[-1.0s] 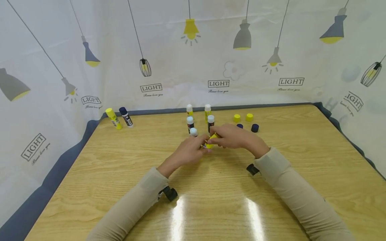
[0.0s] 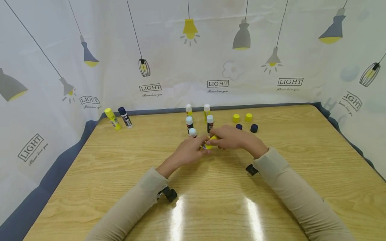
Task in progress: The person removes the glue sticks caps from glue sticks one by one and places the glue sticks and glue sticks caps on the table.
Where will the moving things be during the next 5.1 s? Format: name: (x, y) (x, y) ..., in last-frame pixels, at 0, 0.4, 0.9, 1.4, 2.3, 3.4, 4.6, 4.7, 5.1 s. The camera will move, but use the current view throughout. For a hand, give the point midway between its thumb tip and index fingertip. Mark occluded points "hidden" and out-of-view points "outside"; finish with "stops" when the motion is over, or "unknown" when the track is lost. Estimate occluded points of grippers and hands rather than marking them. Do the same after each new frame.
yellow glue stick: (208, 146) (208, 147) (207, 147) (206, 148) (205, 146) (215, 138) stops
yellow glue stick cap: (213, 138) (214, 139) (213, 138) (214, 137) (212, 133) (233, 112) stops
left hand: (211, 146) (211, 147) (211, 145) (211, 146) (209, 143) (217, 137) (215, 131) (215, 132) (217, 128)
right hand: (209, 143) (210, 143) (210, 143) (210, 142) (208, 137) (227, 117) stops

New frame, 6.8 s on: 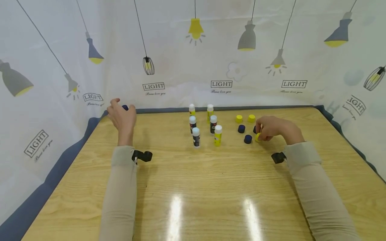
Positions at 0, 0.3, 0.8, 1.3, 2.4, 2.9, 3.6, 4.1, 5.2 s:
dark blue glue stick: hidden hidden hidden hidden (128, 116) (129, 115) (136, 115) (139, 116) (181, 115)
dark blue glue stick cap: (125, 108) (125, 108) (125, 108) (126, 109) (126, 108) (127, 107) (133, 107) (135, 105) (185, 102)
left hand: (128, 104) (129, 107) (132, 108) (132, 109) (131, 109) (132, 112) (140, 111) (141, 111) (186, 112)
right hand: (256, 136) (256, 136) (253, 129) (249, 128) (246, 128) (245, 129) (245, 124) (243, 124) (232, 130)

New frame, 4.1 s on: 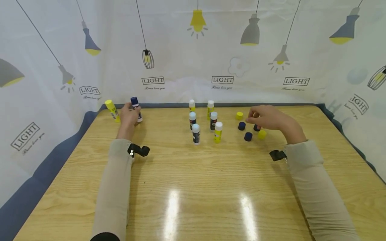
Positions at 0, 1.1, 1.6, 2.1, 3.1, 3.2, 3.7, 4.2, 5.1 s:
dark blue glue stick: (137, 111) (181, 111) (199, 117) (212, 129) (218, 136) (218, 134) (218, 133) (218, 131) (217, 135)
dark blue glue stick cap: (134, 100) (185, 98) (205, 105) (220, 118) hidden hidden hidden hidden hidden
left hand: (139, 106) (186, 108) (203, 116) (217, 128) (221, 139) (222, 137) (223, 134) (224, 130) (223, 135)
right hand: (244, 122) (233, 128) (226, 127) (218, 119) (218, 125) (220, 126) (225, 124) stops

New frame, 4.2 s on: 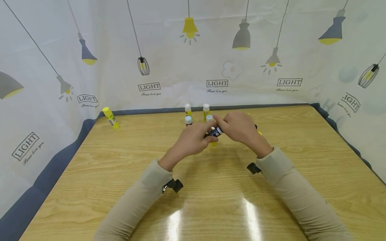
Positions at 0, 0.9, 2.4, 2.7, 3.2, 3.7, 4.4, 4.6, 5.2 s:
dark blue glue stick: (213, 133) (212, 137) (212, 141) (211, 144) (213, 136) (215, 136) (214, 142) (213, 136) (211, 132)
left hand: (219, 132) (218, 137) (218, 139) (218, 140) (220, 137) (221, 132) (222, 136) (220, 135) (216, 133)

